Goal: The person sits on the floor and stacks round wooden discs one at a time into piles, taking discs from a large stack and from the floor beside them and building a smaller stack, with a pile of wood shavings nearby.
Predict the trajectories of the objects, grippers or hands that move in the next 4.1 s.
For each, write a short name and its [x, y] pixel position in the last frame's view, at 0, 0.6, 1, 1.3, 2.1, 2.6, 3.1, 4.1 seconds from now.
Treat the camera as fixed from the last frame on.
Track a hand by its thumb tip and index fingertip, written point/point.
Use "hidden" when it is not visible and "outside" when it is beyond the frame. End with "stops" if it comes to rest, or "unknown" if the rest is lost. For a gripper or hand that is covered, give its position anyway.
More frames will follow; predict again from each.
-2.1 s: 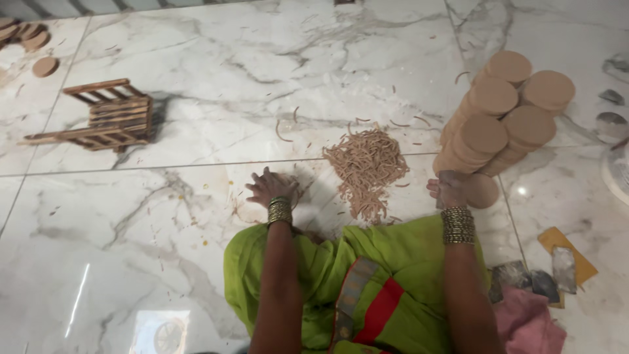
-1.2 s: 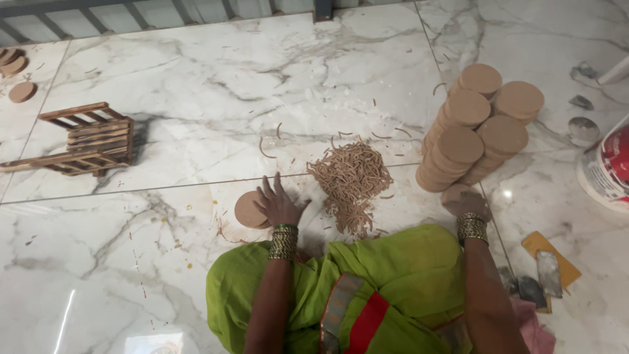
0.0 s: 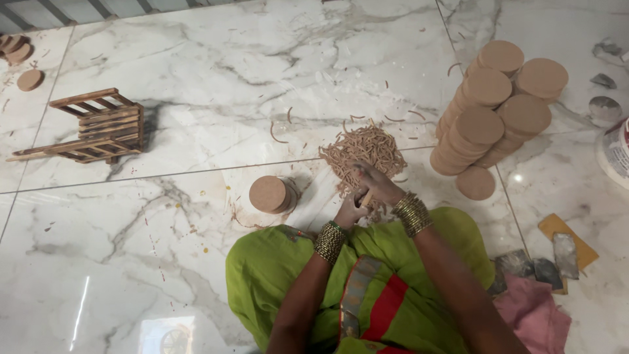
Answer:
round brown disc: [363, 193] [350, 196] [342, 183] [348, 179] [322, 186] [265, 189] stops
round brown disc: [475, 183] [475, 183] [475, 183] [475, 183] [475, 183] [475, 183] [474, 179] [345, 187]
left hand: [370, 207]/[372, 183] [336, 180]/[344, 173] [324, 182]/[327, 168] [337, 180]/[346, 167] [302, 176]/[323, 167] [288, 183]/[251, 166] [293, 186]/[262, 172] [327, 180]/[350, 173]
right hand: [354, 171]/[345, 162] [345, 182]/[344, 160] [343, 186]/[361, 168] [347, 174]/[361, 163] [335, 206]/[331, 185] [446, 157]/[447, 157] [448, 175]/[477, 160] [345, 209]/[348, 183]

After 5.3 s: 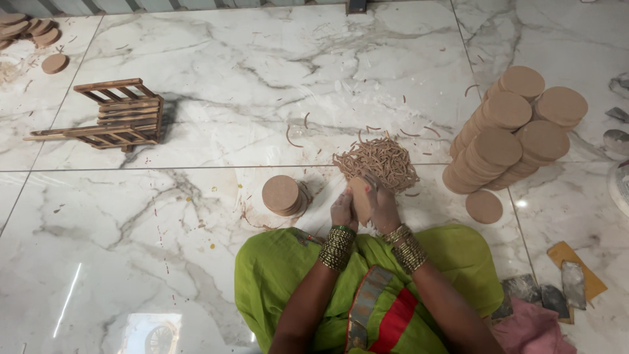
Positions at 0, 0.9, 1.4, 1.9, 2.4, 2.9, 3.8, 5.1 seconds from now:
round brown disc: [361, 199] [277, 192] [287, 191] [284, 189] [281, 189] [281, 189] [281, 189] hidden
round brown disc: [484, 206] [484, 206] [486, 205] [477, 208] [371, 199] [353, 204] [349, 205] [286, 188]
left hand: [349, 186]/[355, 182] [284, 175]/[276, 163] [299, 184]/[286, 166] [305, 191]/[276, 168] [352, 186]/[375, 186] [344, 194]/[345, 175] [328, 185]/[340, 188] [306, 185]/[282, 174]
right hand: [366, 186]/[365, 171] [474, 196]/[487, 196] [462, 212]/[494, 197] [448, 213]/[470, 192] [363, 218]/[369, 181] [333, 207]/[334, 183] [357, 184]/[353, 183] [479, 143]/[500, 131]

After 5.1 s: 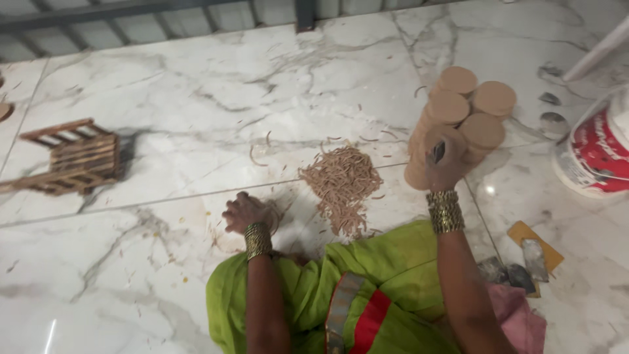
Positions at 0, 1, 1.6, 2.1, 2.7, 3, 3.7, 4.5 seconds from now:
round brown disc: [445, 144] [311, 214] [314, 219] [309, 222] [331, 214] [271, 195] [237, 211] [235, 218]
round brown disc: hidden [434, 149] [434, 149] [434, 149] [434, 149] [434, 149] [434, 150] [343, 183]
small metal scraper blade: [437, 151] [329, 199] hidden hidden hidden [388, 190] [371, 190] [352, 189]
left hand: [269, 205]/[244, 197] [292, 203]/[310, 190] [299, 204]/[300, 193] [299, 205]/[317, 193] [321, 210]/[328, 200] [279, 200]/[274, 180] [269, 214]/[236, 190] [309, 204]/[297, 183]
right hand: [420, 143]/[437, 131] [313, 207]/[314, 190] [293, 189]/[287, 182] [302, 205]/[303, 186] [333, 173]/[326, 189] [372, 172]/[377, 165] [411, 162]/[445, 125] [330, 206]/[346, 162]

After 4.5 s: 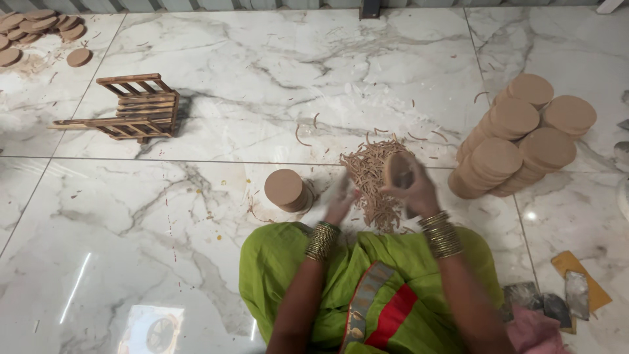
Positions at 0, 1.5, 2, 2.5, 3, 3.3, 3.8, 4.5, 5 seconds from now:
round brown disc: [397, 172] [350, 197] [353, 195] [354, 195] [367, 199] [368, 211] [328, 185] [283, 180] [285, 180]
small metal scraper blade: [405, 180] hidden hidden hidden [379, 224] [385, 228] [350, 197] [498, 153] hidden
left hand: [358, 187]/[347, 165] [335, 187]/[354, 173] [341, 181]/[349, 179] [338, 186]/[343, 173] [361, 191]/[363, 178] [362, 192]/[364, 187] [308, 180]/[314, 174] [302, 185]/[295, 171] [308, 187]/[281, 161]
right hand: [380, 192]/[403, 152] [340, 191]/[347, 163] [356, 185]/[356, 170] [365, 196]/[376, 176] [386, 183]/[377, 183] [370, 189]/[363, 187] [345, 203]/[349, 182] [494, 146]/[508, 132] [461, 159]/[499, 125]

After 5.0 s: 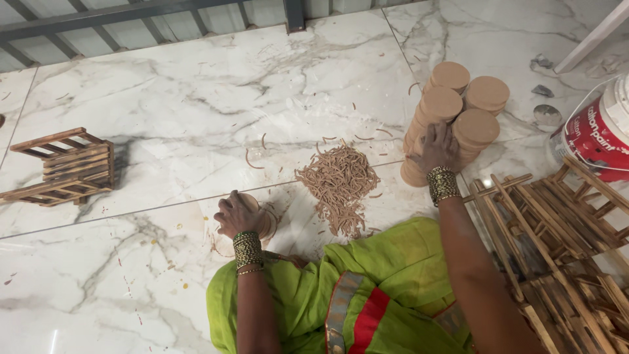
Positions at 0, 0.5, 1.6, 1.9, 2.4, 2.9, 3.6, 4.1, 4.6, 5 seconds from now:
round brown disc: [434, 146] [438, 147] [308, 223] [308, 221] [299, 221] [278, 214] [234, 218] [235, 217] [212, 210] [212, 210]
short stack of brown discs: [251, 218] [251, 218] [251, 218] [251, 218] [251, 218] [251, 218] [251, 218] [247, 220] [225, 213] [223, 213]
small metal scraper blade: hidden hidden hidden hidden hidden hidden [399, 180] [395, 189] [395, 186] [426, 137]
left hand: [267, 211]/[234, 192] [270, 216]/[235, 197] [291, 214]/[307, 197] [294, 215]/[311, 199] [278, 206]/[297, 191] [281, 199]/[284, 184] [256, 203]/[218, 193] [237, 249]/[253, 224] [202, 241]/[218, 215] [217, 243]/[233, 227]
right hand: [405, 154]/[430, 116] [405, 160]/[432, 118] [303, 253]/[283, 226] [279, 250]/[270, 224] [289, 228]/[275, 208] [362, 168]/[360, 160] [382, 180]/[396, 162] [383, 188]/[387, 169] [384, 186]/[388, 169] [406, 140]/[429, 122]

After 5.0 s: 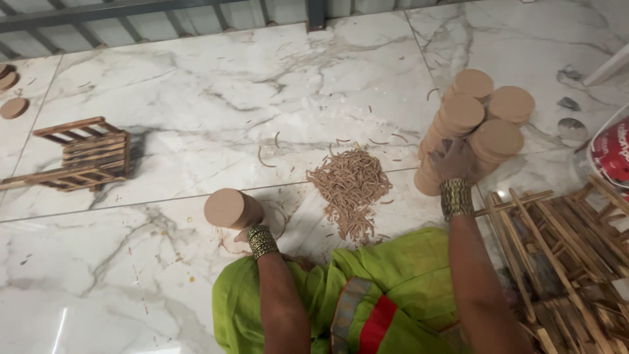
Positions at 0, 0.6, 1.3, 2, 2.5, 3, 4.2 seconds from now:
round brown disc: [447, 157] [436, 165] [323, 220] [330, 204] [213, 200] stops
round brown disc: hidden [451, 160] [451, 160] [451, 160] [451, 160] [451, 160] [407, 178]
small metal scraper blade: [445, 147] hidden hidden hidden [402, 193] [422, 188] hidden
left hand: [227, 240]/[243, 224] [252, 203]/[270, 201] [313, 196]/[332, 205] [318, 194]/[317, 192] [232, 192]/[217, 176] [241, 187]/[192, 184] [344, 210]/[317, 187]
right hand: [424, 148]/[450, 132] [405, 176]/[431, 150] [315, 219]/[319, 204] [347, 194]/[351, 179] [398, 192]/[396, 179] [417, 187]/[419, 174] [403, 177]/[409, 157]

